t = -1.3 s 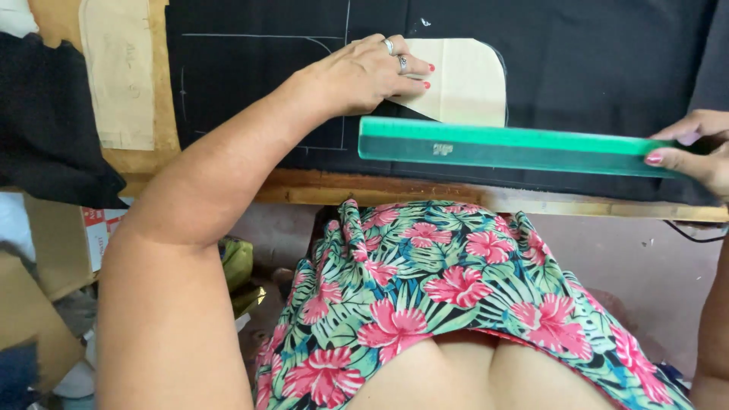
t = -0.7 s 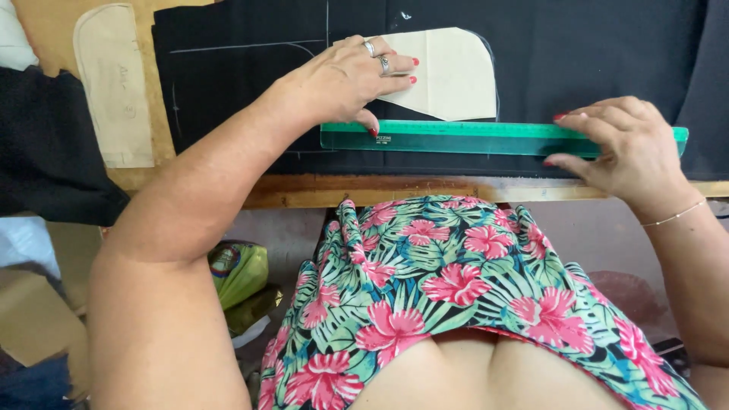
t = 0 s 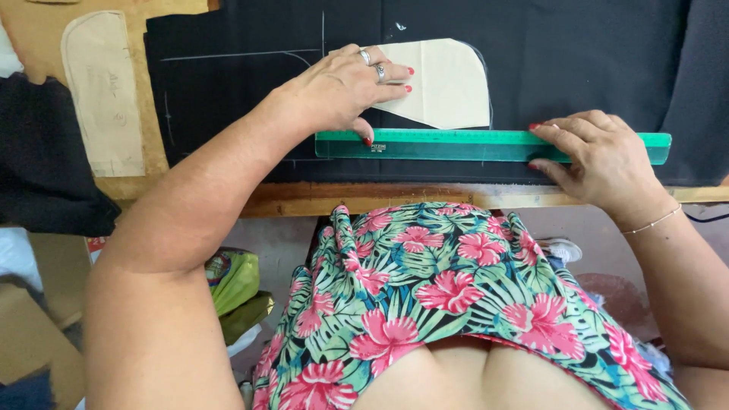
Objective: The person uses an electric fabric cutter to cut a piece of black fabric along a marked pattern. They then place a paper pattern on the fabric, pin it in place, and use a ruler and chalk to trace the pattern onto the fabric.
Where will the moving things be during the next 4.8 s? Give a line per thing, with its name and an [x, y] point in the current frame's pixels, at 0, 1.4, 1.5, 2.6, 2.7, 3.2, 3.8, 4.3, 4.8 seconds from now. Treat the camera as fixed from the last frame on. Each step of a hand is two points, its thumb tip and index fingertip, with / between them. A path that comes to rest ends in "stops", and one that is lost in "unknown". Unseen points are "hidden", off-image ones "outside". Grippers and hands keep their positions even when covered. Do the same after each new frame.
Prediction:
green plastic ruler: [492, 146] [500, 149] [502, 152] [474, 158] [478, 153] [535, 112] [534, 113] [542, 107] [539, 102]
small tailor's chalk: hidden [363, 126] [363, 126] [495, 128] [499, 121] [561, 68] [570, 69] [570, 62] [564, 59]
left hand: [366, 135]/[406, 90] [370, 127]/[411, 90] [371, 127]/[411, 91] [339, 86]/[378, 89] [339, 83]/[379, 85] [353, 59]/[406, 70] [379, 94]/[412, 84] [383, 93]/[416, 82] [382, 104]/[417, 82]
right hand: [534, 156]/[535, 131] [338, 155]/[343, 162] [337, 156]/[340, 161] [476, 181]/[481, 133] [477, 174]/[484, 129] [539, 130]/[540, 77] [552, 129]/[551, 76] [552, 125]/[549, 76] [549, 121]/[544, 71]

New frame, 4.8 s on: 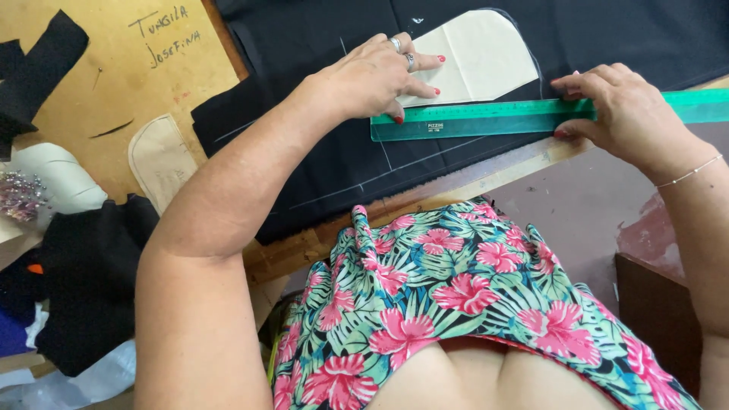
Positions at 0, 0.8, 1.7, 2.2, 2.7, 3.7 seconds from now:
green plastic ruler: [552, 115] [546, 115] [539, 120] [551, 124] [689, 6] outside
cream paper pocket pattern with slanted edge: [468, 61] [468, 61] [468, 61] [446, 66] [432, 57] [61, 43]
left hand: [400, 116]/[433, 96] [401, 114]/[434, 97] [385, 121]/[420, 101] [390, 82]/[392, 31] [375, 47]/[375, 46] [73, 99]/[66, 106]
right hand: [561, 132]/[557, 85] [399, 148]/[389, 141] [573, 111]/[560, 101] [543, 148]/[546, 122] outside outside

